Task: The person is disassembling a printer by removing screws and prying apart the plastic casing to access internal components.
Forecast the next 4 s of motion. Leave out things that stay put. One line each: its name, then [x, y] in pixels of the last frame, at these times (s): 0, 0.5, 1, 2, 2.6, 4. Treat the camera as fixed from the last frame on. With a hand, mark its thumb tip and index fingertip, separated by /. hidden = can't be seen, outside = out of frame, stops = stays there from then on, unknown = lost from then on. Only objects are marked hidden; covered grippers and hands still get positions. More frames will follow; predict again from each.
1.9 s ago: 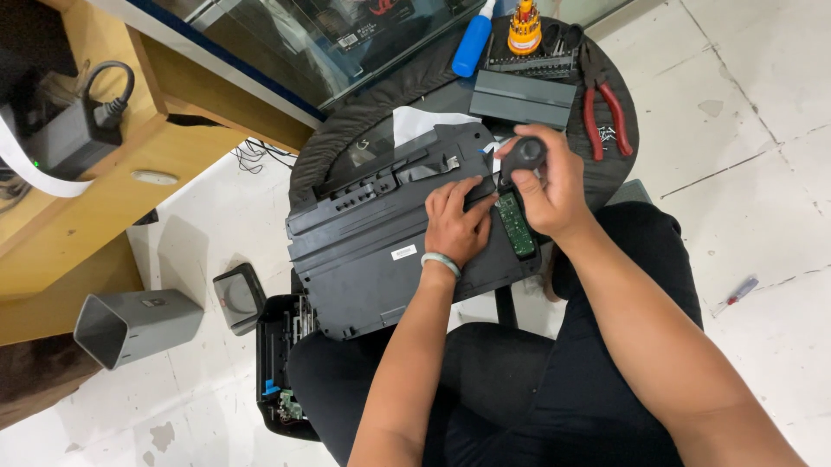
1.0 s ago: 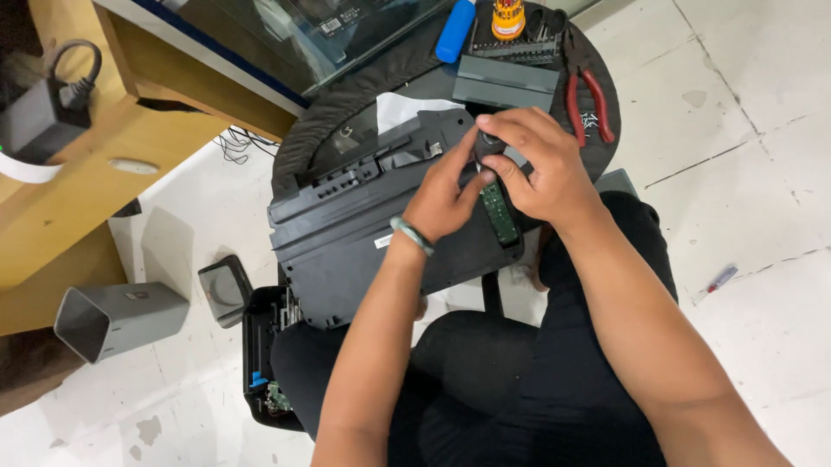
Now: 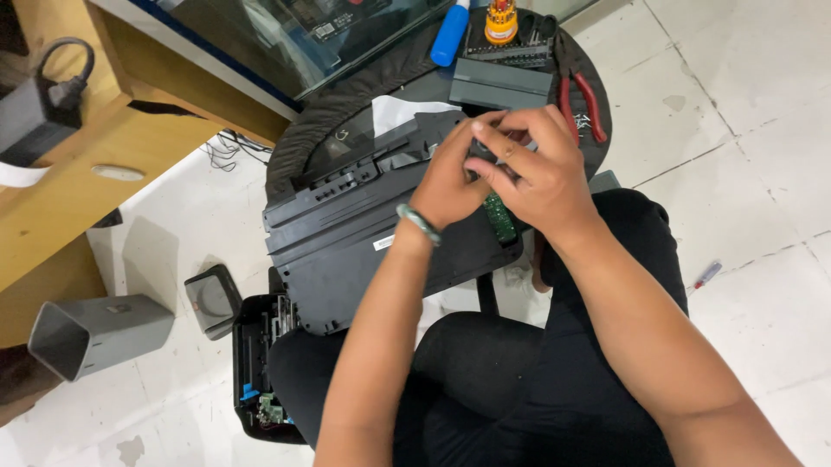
left hand: [508, 164]/[509, 117] [493, 149]/[473, 141] [491, 159]/[494, 121] [499, 147]/[482, 135] [490, 150]/[481, 125] [476, 143]/[481, 131]
right hand: [469, 151]/[473, 118] [465, 154]/[464, 123] [486, 140]/[480, 114] [480, 148]/[481, 110] [458, 163]/[472, 122] [473, 139]/[497, 90]

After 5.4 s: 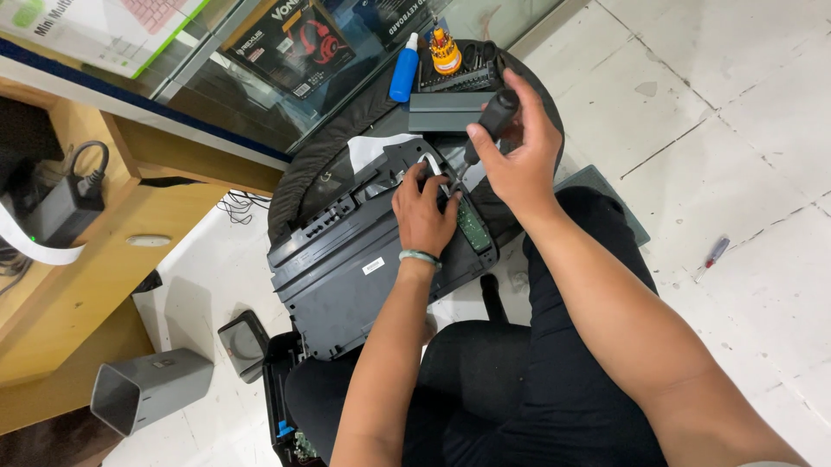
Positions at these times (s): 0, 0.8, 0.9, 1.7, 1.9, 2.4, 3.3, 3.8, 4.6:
black plastic printer scanner casing: [382, 249] [376, 247] [376, 247] [376, 247] [382, 248] [377, 250] [371, 246] [370, 247] [363, 250]
black-handled screwdriver: [487, 130] [455, 223] [456, 229] [538, 181] [570, 172] [556, 170] [486, 181] [485, 174] [493, 182]
left hand: [455, 194]/[445, 183] [441, 244]/[430, 249] [443, 249]/[435, 252] [336, 281]/[330, 273] [283, 314]/[274, 314] [307, 294]/[293, 291] [307, 308]/[294, 300] [298, 313]/[292, 294] [289, 309]/[286, 295]
right hand: [474, 124]/[504, 76] [435, 239]/[443, 226] [436, 245]/[442, 233] [518, 132]/[530, 131] [567, 124]/[580, 125] [549, 126]/[559, 127] [467, 197]/[485, 186] [475, 182]/[490, 189] [473, 192]/[476, 185]

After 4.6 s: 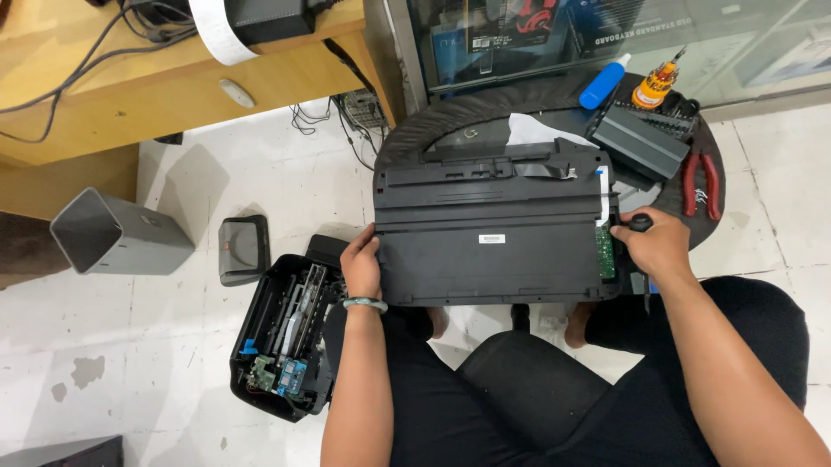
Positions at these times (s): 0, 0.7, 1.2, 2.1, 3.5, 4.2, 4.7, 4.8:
black plastic printer scanner casing: [496, 223] [496, 235] [498, 233] [503, 238] [502, 239] [505, 237] [520, 226] [527, 222]
black-handled screwdriver: [640, 227] [646, 236] [647, 243] [648, 249] [654, 254] [648, 238] [665, 251] [660, 250]
left hand: [375, 239]/[372, 224] [362, 228]/[375, 255] [357, 239]/[375, 259] [342, 246]/[375, 240] [363, 240]/[375, 234] [374, 224]/[373, 232] [351, 238]/[367, 249] [355, 231]/[374, 247]
right hand: [614, 226]/[618, 221] [618, 234]/[622, 224] [621, 240]/[627, 222] [632, 247]/[638, 228] [632, 246]/[642, 232] [622, 238]/[628, 216] [632, 247]/[642, 223] [631, 245]/[638, 220]

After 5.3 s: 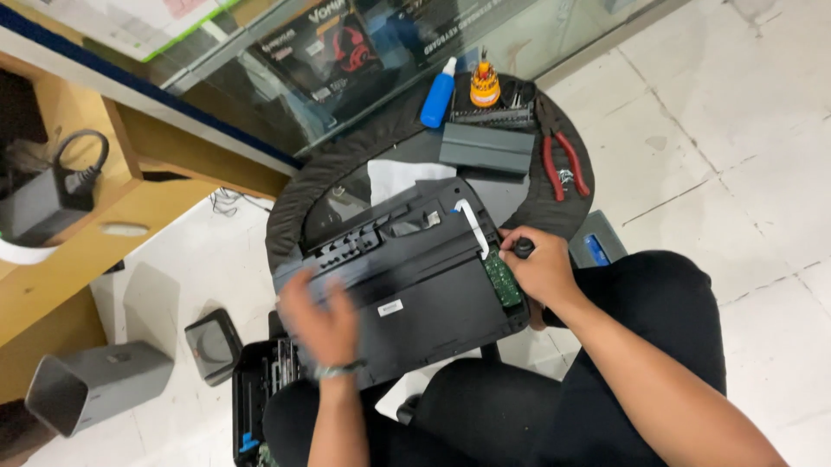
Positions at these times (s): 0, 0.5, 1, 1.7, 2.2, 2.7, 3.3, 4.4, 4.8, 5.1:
black plastic printer scanner casing: [403, 285] [394, 278] [398, 284] [396, 284] [397, 288] [398, 292] [374, 271] [369, 277] [367, 253] [367, 252]
black-handled screwdriver: [522, 248] [529, 245] [516, 252] [512, 253] [519, 260] hidden hidden [554, 220] [556, 199] [555, 197]
left hand: [330, 280]/[311, 267] [450, 237]/[448, 233] [438, 250]/[440, 250] [443, 256]/[447, 257] [452, 270]/[451, 262] [276, 315]/[289, 325] [237, 347]/[247, 333] [226, 344]/[233, 326] [231, 323]/[231, 305] [233, 320]/[230, 304]
right hand: [499, 253]/[499, 245] [496, 244]/[504, 242] [482, 247]/[481, 238] [487, 246]/[482, 240] [489, 258]/[479, 243] [509, 249]/[499, 237] [533, 236]/[532, 218] [532, 225]/[533, 213] [531, 202]/[536, 184] [529, 199]/[537, 180]

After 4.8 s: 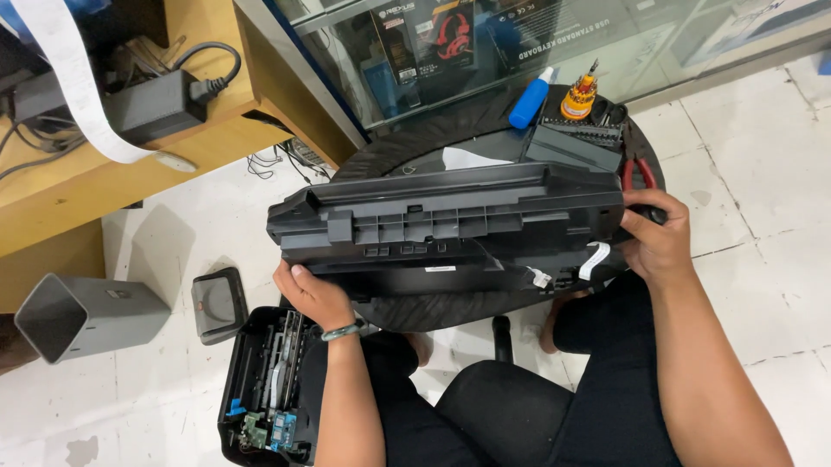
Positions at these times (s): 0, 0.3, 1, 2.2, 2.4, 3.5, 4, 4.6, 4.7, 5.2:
black plastic printer scanner casing: [445, 231] [445, 229] [468, 225] [430, 222] [428, 222] [443, 300] [452, 275] [440, 286] [443, 284] [445, 299]
black-handled screwdriver: [652, 215] [652, 213] [663, 206] [713, 262] [723, 247] [582, 209] [561, 215] stops
left hand: [293, 271]/[292, 254] [294, 268]/[290, 253] [298, 269]/[292, 246] [292, 268]/[292, 252] [296, 277]/[294, 262] [294, 308]/[293, 287] [289, 308]/[291, 283] [268, 320]/[286, 286] [253, 313]/[266, 285] [267, 306]/[269, 302]
right hand: [619, 215]/[627, 199] [620, 212]/[629, 195] [634, 190]/[650, 175] [666, 220]/[681, 215] [752, 222]/[760, 212] [603, 202]/[610, 212] [681, 243]/[647, 239] [633, 262]/[629, 266] [636, 260]/[631, 266] [631, 266]/[634, 266]

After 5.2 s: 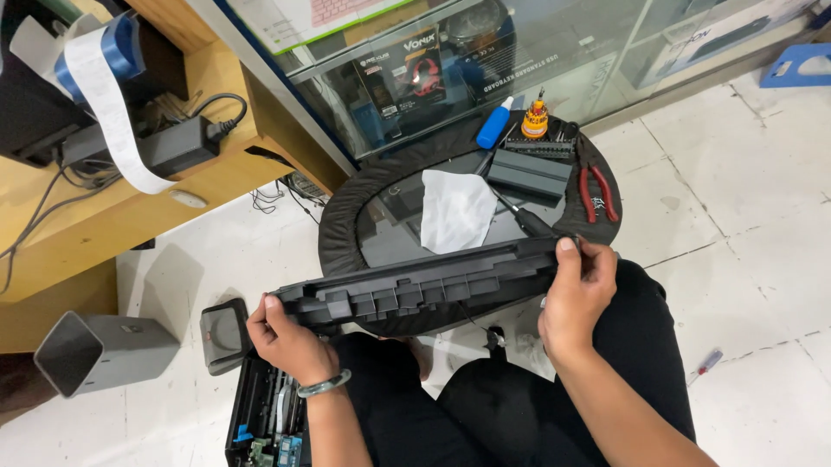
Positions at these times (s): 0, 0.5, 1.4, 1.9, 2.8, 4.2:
black plastic printer scanner casing: [418, 285] [421, 295] [429, 306] [433, 301] [437, 304] [448, 296]
left hand: [268, 303]/[270, 300] [279, 322]/[264, 308] [504, 278]/[527, 262] [494, 281]/[529, 261] [497, 287]/[535, 267] [293, 322]/[302, 307]
right hand: [570, 245]/[574, 246] [563, 262]/[580, 255] [552, 274]/[573, 264] [550, 281]/[578, 272] [553, 291]/[579, 282] [411, 346]/[409, 345]

